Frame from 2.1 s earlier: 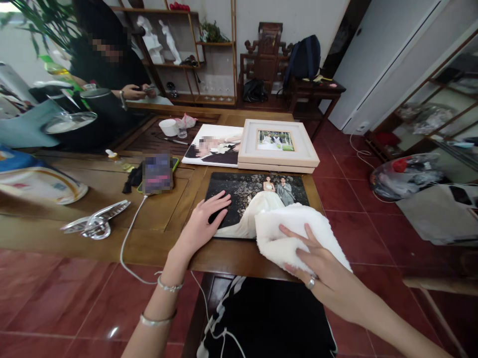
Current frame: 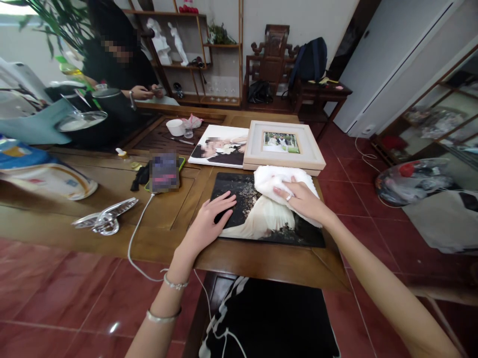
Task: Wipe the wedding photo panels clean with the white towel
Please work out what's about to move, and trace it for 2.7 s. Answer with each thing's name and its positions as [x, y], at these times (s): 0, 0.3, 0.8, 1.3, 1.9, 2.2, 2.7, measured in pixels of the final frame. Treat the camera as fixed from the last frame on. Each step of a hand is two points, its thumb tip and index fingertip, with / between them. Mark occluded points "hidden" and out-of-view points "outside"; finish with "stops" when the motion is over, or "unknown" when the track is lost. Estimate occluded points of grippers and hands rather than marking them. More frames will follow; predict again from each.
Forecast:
white fluffy towel: [285, 186] [287, 219] [279, 209] [275, 191] [281, 220] [275, 185] [282, 222]
right hand: [273, 190]/[276, 199] [273, 241]/[276, 248] [267, 226]/[268, 232] [261, 203]/[266, 211] [268, 246]/[265, 247] [261, 191]/[264, 200] [266, 247]/[266, 253]

